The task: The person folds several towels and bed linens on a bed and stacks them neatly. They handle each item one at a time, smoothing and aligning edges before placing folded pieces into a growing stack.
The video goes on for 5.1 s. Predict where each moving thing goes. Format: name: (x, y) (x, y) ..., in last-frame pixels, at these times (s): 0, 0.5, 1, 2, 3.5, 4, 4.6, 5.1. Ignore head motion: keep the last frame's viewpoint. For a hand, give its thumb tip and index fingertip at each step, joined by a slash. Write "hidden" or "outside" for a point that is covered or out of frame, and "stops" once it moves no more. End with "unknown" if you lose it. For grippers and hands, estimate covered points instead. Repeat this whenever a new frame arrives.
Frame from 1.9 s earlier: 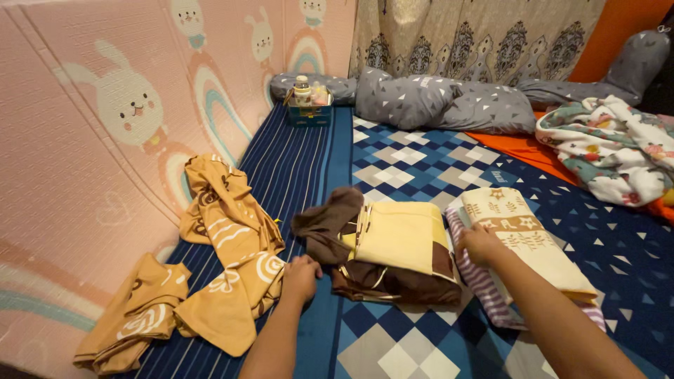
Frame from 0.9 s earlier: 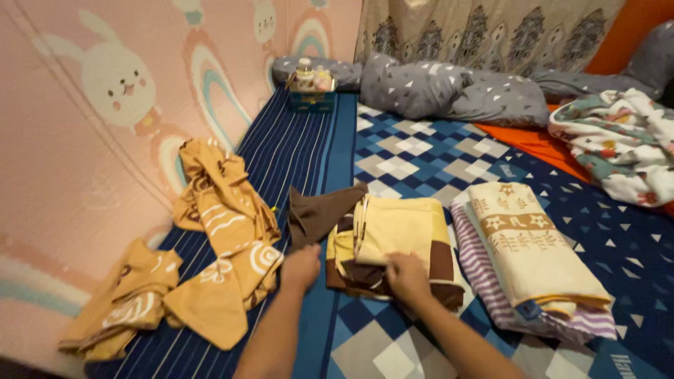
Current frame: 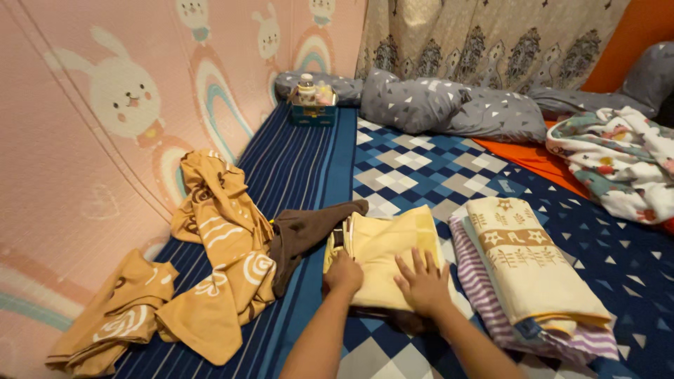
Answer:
yellow and brown checked sheet: (390, 259) (389, 261) (383, 248) (421, 251) stops
brown towel: (307, 232) (307, 232) (307, 232) (314, 247) (365, 333) (390, 266) (398, 275) (386, 214)
left hand: (354, 263)/(345, 259) (373, 252)/(358, 235) (329, 263)/(316, 247) (309, 279)/(297, 270) (359, 250)/(363, 234) (344, 237)/(331, 220) (319, 215)/(307, 199) (287, 254)/(300, 232)
right hand: (402, 265)/(405, 242) (403, 274)/(412, 254) (431, 218)/(424, 224) (405, 293)/(402, 294) (368, 276)/(363, 254) (409, 253)/(422, 229) (442, 229)/(444, 221) (464, 275)/(467, 270)

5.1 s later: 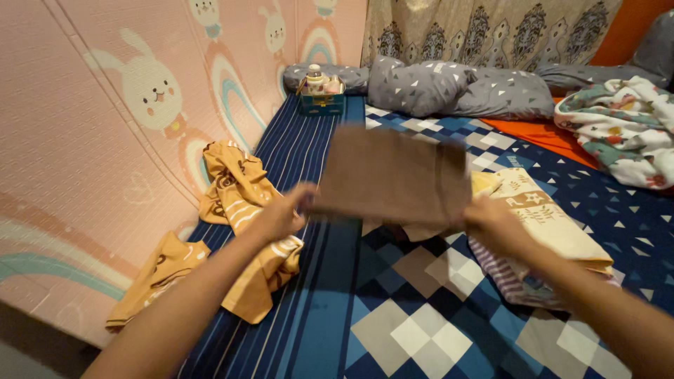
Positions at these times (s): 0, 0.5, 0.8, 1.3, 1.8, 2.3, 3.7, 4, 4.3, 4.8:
brown towel: (392, 177) (392, 284) (395, 278) (390, 287) (402, 295) (510, 129) (522, 222) stops
orange patterned pillowcase: (263, 276) (263, 276) (263, 276) (263, 276) (263, 276) (263, 276) (365, 313) (344, 286) (396, 231) (371, 258)
left hand: (305, 216)/(316, 196) (315, 267)/(314, 264) (367, 263)/(349, 235) (353, 278)/(338, 252) (310, 269)/(312, 260) (303, 266)/(310, 258) (373, 262)/(369, 255) (358, 244)/(353, 233) (332, 195)/(334, 192) (282, 231)/(287, 222)
right hand: (466, 228)/(468, 223) (457, 276)/(450, 270) (421, 253)/(435, 223) (393, 283)/(397, 257) (408, 290)/(409, 293) (530, 95)/(515, 111) (384, 243)/(374, 228) (393, 247)/(405, 220) (431, 206)/(419, 197) (469, 236)/(472, 239)

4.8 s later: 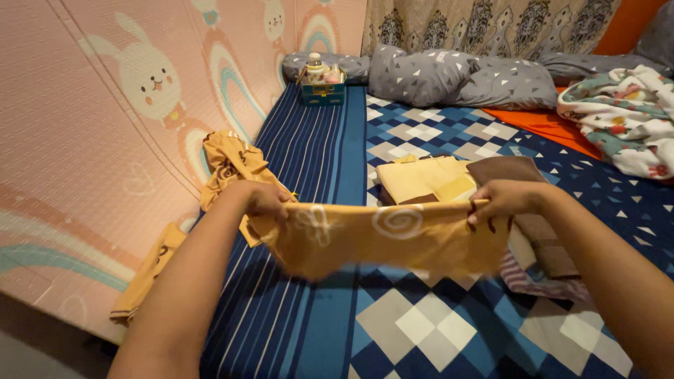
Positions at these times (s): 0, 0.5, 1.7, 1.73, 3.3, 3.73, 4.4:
orange patterned pillowcase: (384, 238) (378, 198) (394, 271) (396, 269) (396, 259) (378, 260) (376, 255)
left hand: (285, 220)/(290, 211) (283, 236)/(284, 228) (308, 282)/(310, 275) (306, 288)/(308, 280) (365, 213)/(377, 236) (345, 253)/(349, 255) (335, 262)/(336, 274)
right hand: (473, 223)/(475, 227) (478, 224)/(466, 218) (489, 328)/(497, 331) (491, 330)/(500, 332) (424, 213)/(420, 204) (395, 251)/(395, 233) (404, 233)/(397, 235)

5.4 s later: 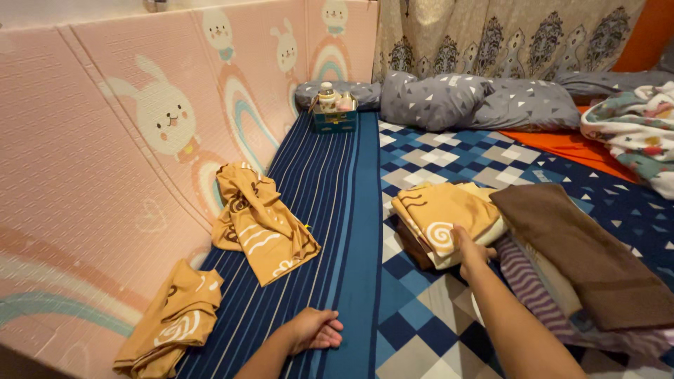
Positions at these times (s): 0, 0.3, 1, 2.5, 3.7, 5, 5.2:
yellow and brown checked sheet: (448, 244) (443, 236) (447, 136) (467, 239) stops
orange patterned pillowcase: (444, 213) (443, 209) (434, 72) (451, 236) stops
orange patterned bolster cover: (268, 230) (268, 230) (268, 230) (318, 242) (427, 221) (405, 327) (405, 327)
left hand: (334, 314)/(338, 330) (334, 311)/(337, 328) (337, 310)/(340, 326) (389, 280)/(400, 266) (363, 290)/(364, 300) (428, 357)/(428, 325) (372, 344)/(366, 309)
right hand: (456, 232)/(491, 254) (460, 223)/(460, 223) (452, 82)/(441, 81) (429, 272)/(416, 308) (413, 103)/(414, 128) (384, 327)/(381, 300) (396, 325)/(394, 298)

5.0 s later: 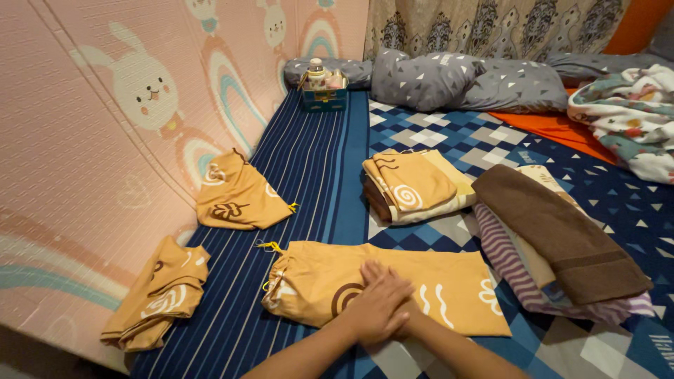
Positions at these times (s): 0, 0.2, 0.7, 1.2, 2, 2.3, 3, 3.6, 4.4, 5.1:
orange patterned bolster cover: (388, 290) (388, 290) (386, 295) (380, 273) (372, 279) (366, 282) (429, 263) (422, 114) (411, 189) (411, 189)
orange patterned pillowcase: (160, 293) (160, 293) (160, 293) (160, 293) (160, 293) (160, 293) (160, 293) (160, 293) (163, 292) (368, 287)
left hand: (406, 312)/(407, 285) (356, 304)/(350, 274) (332, 276)/(315, 263) (352, 287)/(347, 263) (330, 235)/(360, 252) (332, 265)/(335, 266) (306, 274)/(307, 276) (322, 281)/(309, 274) (189, 295)/(183, 299) (372, 306)/(364, 259)
right hand: (367, 288)/(365, 266) (379, 288)/(377, 264) (444, 280)/(458, 261) (461, 274)/(471, 273) (353, 236)/(351, 218) (386, 237)/(398, 217) (439, 207)/(430, 214) (431, 139)/(443, 129) (402, 260)/(410, 246) (428, 244)/(413, 256)

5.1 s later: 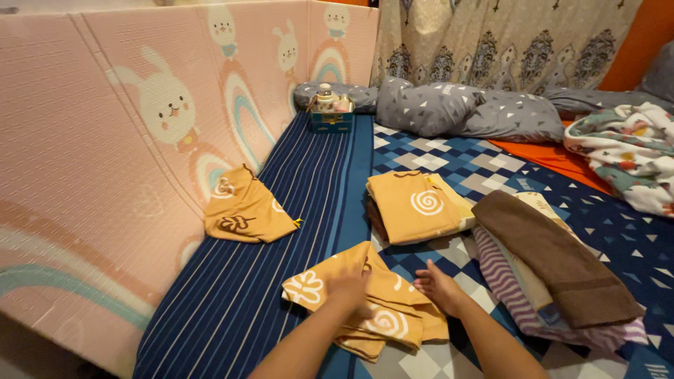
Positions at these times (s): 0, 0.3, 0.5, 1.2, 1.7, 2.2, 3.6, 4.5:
orange patterned pillowcase: (369, 301) (365, 300) (365, 300) (365, 300) (365, 300) (357, 297) (389, 247) (394, 286)
left hand: (372, 320)/(365, 274) (368, 322)/(344, 274) (368, 321)/(345, 273) (370, 323)/(344, 274) (369, 320)/(344, 272) (345, 295)/(317, 256) (271, 201)/(279, 194) (347, 268)/(334, 240)
right hand: (428, 260)/(413, 273) (427, 267)/(415, 277) (427, 268)/(417, 278) (425, 271)/(417, 280) (424, 271)/(417, 280) (393, 319)/(389, 305) (478, 208)/(472, 198) (409, 270)/(414, 249)

